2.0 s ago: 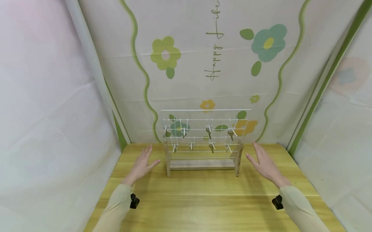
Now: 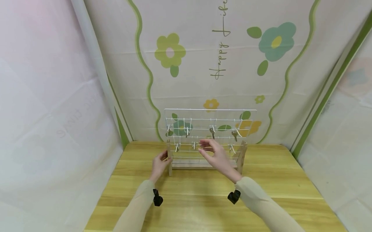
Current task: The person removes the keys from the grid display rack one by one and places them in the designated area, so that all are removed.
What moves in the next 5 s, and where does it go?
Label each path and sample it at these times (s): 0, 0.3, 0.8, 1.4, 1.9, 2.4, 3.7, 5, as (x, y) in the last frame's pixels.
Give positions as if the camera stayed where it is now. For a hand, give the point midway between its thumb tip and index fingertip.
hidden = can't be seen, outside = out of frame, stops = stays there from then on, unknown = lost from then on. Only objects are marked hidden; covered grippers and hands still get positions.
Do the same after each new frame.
silver key: (168, 132) (168, 132) (168, 132) (168, 132) (168, 132) (168, 132) (167, 133) (168, 140)
right hand: (199, 147) (193, 146) (183, 146) (173, 143) (170, 135) (168, 132) (168, 130) (170, 137)

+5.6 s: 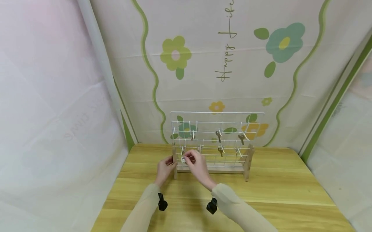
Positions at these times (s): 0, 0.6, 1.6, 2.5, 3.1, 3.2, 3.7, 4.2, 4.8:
silver key: (183, 160) (187, 180) (188, 188) stops
right hand: (183, 158) (187, 176) (188, 184) (188, 184) (189, 183) (190, 182) (191, 174) (193, 163) (195, 143)

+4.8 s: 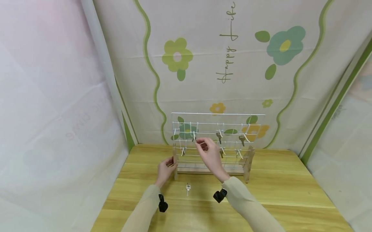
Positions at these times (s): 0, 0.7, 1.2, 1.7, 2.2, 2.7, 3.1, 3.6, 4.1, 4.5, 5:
silver key: (193, 137) (193, 137) (193, 137) (192, 136) (192, 137) (191, 141) (191, 142) (192, 146) (194, 160) (193, 172) (196, 183)
right hand: (196, 144) (195, 136) (195, 136) (193, 136) (193, 136) (195, 138) (195, 139) (195, 143) (195, 157) (195, 169) (197, 178)

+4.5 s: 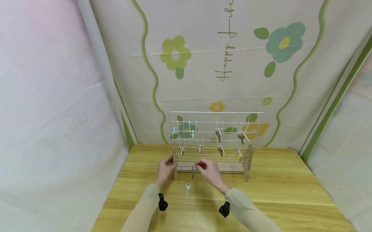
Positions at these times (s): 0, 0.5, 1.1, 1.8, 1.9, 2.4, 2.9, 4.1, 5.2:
silver key: (193, 171) (196, 182) (196, 186) stops
right hand: (195, 168) (196, 177) (197, 182) (196, 183) (196, 183) (196, 183) (196, 184) (203, 173) (224, 136)

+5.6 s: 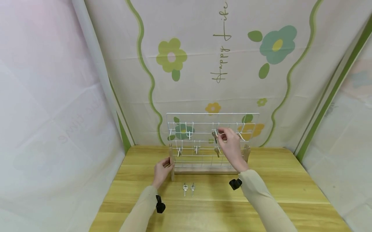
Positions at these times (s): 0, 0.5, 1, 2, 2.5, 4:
silver key: (214, 136) (213, 136) (214, 138) (213, 155) (206, 171) (201, 188)
right hand: (218, 134) (216, 134) (217, 136) (215, 154) (208, 170) (203, 187)

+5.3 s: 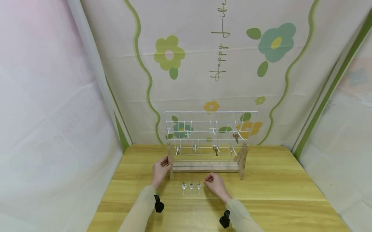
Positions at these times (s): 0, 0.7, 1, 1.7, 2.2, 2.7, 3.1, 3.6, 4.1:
silver key: (236, 137) (236, 137) (236, 137) (236, 137) (236, 137) (236, 138) (237, 137) (238, 142) (240, 148)
right hand: (205, 184) (223, 166) (233, 156) (243, 137) (239, 134) (239, 135) (240, 136) (244, 140) (244, 146)

